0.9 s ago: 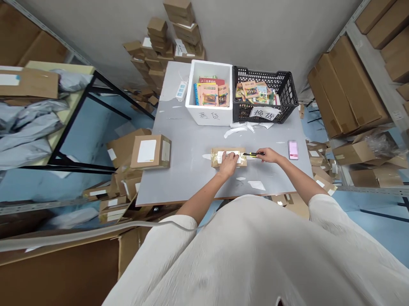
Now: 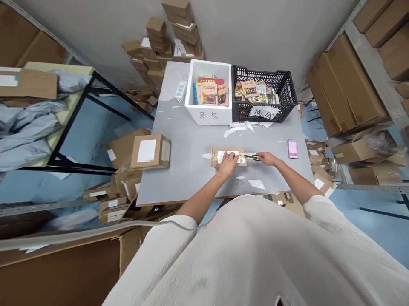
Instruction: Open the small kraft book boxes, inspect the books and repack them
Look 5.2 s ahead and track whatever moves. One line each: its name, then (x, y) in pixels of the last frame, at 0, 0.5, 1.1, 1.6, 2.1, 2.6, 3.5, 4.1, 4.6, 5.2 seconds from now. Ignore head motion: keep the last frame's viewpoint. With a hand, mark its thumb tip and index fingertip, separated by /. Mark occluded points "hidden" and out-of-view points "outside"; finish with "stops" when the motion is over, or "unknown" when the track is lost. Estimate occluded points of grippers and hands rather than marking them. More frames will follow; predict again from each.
small kraft cardboard box: (229, 157) (228, 157) (228, 155) (229, 156) (229, 157) (229, 157) (228, 157) (242, 160) (240, 152) (241, 159)
black and yellow utility knife: (254, 156) (254, 159) (256, 158) (253, 162) (253, 162) (253, 160) (246, 156) (261, 152) (257, 155) (260, 151)
left hand: (232, 166)/(239, 158) (238, 166)/(240, 157) (239, 163)/(241, 152) (233, 158)/(237, 147) (235, 157)/(238, 148) (237, 155)/(238, 147) (227, 166)/(219, 152) (233, 159)/(226, 149) (230, 164)/(226, 152) (230, 160)/(225, 151)
right hand: (257, 158)/(254, 159) (256, 160)/(255, 163) (258, 159)/(256, 160) (255, 165)/(251, 159) (255, 165)/(252, 159) (253, 164)/(251, 157) (246, 160)/(247, 156) (259, 156)/(261, 153) (255, 158)/(256, 157) (258, 154)/(259, 152)

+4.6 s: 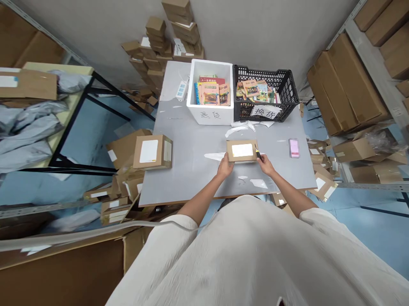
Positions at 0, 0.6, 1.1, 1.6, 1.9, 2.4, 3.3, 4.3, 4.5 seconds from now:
black and yellow utility knife: (259, 155) (262, 150) (263, 148) (246, 153) (243, 153) (241, 152) (244, 153) (269, 152) (277, 154)
left hand: (233, 164)/(228, 152) (232, 160)/(227, 150) (236, 163)/(240, 157) (234, 164)/(240, 159) (234, 164)/(240, 160) (235, 164)/(241, 162) (234, 163)/(239, 161) stops
right hand: (257, 157)/(258, 157) (260, 153)/(261, 151) (261, 149)/(261, 148) (247, 154)/(245, 153) (242, 153)/(241, 153) (240, 154)/(240, 153) (244, 153)/(246, 156) (269, 154)/(270, 157) (277, 155)/(278, 157)

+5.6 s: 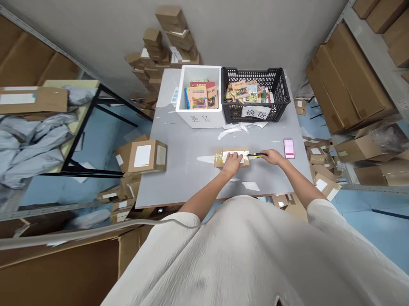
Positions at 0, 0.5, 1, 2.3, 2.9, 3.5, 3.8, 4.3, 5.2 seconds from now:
black and yellow utility knife: (259, 155) (257, 161) (260, 159) (261, 158) (267, 154) (260, 160) (258, 162) (266, 155) (241, 154)
left hand: (239, 165)/(241, 158) (238, 165)/(241, 157) (235, 157)/(240, 149) (236, 159)/(241, 148) (236, 159)/(241, 149) (243, 157)/(246, 150) (243, 156)/(246, 149) (244, 160)/(243, 151) (225, 160)/(225, 155)
right hand: (262, 156)/(259, 156) (259, 163)/(259, 166) (261, 160)/(258, 159) (262, 161)/(260, 155) (268, 159)/(266, 153) (262, 164)/(259, 158) (260, 166)/(258, 159) (266, 159)/(266, 153) (241, 160)/(241, 155)

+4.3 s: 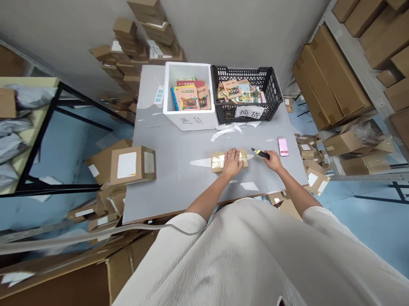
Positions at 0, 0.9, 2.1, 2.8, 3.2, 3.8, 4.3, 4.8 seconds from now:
small kraft cardboard box: (229, 161) (228, 157) (221, 162) stops
black and yellow utility knife: (262, 154) (236, 156) (244, 163) (248, 159) (245, 158) (253, 159) (247, 163) (246, 163)
left hand: (241, 161)/(239, 151) (221, 163)/(221, 157) (231, 170)/(234, 161) (232, 169)/(236, 161) (232, 170)/(235, 161) (229, 159)/(231, 151) (228, 161)/(231, 151) (229, 158)/(232, 150)
right hand: (262, 158)/(261, 152) (238, 161)/(238, 157) (241, 160)/(243, 161) (251, 160)/(250, 160) (248, 157)/(246, 157) (255, 160)/(255, 161) (250, 166)/(247, 160) (249, 165)/(246, 159)

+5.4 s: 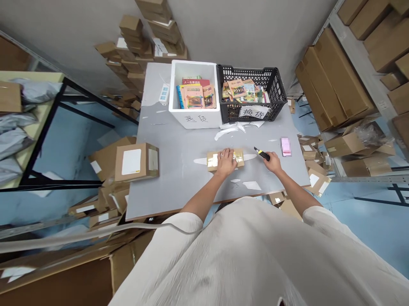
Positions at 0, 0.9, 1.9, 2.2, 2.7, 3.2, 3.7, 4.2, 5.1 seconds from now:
small plastic-wrapped book: hidden hidden hidden (227, 163) (227, 163) (227, 163) (227, 163) (218, 165) (220, 165)
left hand: (234, 159)/(234, 149) (211, 168)/(207, 159) (213, 168)/(213, 156) (214, 170)/(216, 164) (218, 176)/(223, 168) (216, 171)/(213, 155) (219, 174)/(217, 149) stops
right hand: (264, 159)/(264, 153) (265, 162)/(267, 158) (240, 152)/(238, 146) (239, 151)/(238, 146) (234, 157)/(236, 147) (241, 155)/(240, 144) (250, 156)/(253, 147) (223, 166)/(222, 167) (225, 168)/(224, 169)

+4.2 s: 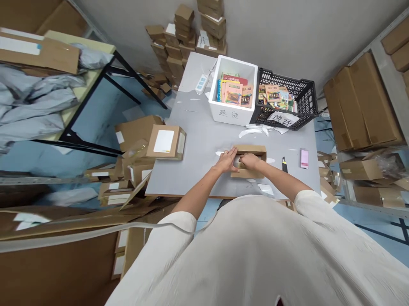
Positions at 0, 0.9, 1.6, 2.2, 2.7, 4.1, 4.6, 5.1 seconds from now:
small kraft cardboard box: (249, 162) (248, 161) (248, 162) (247, 161) (247, 161) (233, 136) (222, 136) (222, 130)
small plastic-wrapped book: (239, 162) (239, 162) (256, 149) (265, 156) (271, 161) (272, 159) stops
left hand: (239, 172)/(239, 148) (239, 171)/(239, 149) (238, 170)/(238, 149) (239, 171)/(237, 149) (236, 170)/(236, 148) (223, 151)/(229, 143) (217, 158)/(221, 144) (238, 159)/(246, 152)
right hand: (244, 164)/(242, 165) (244, 166)/(242, 167) (264, 144)/(264, 143) unknown

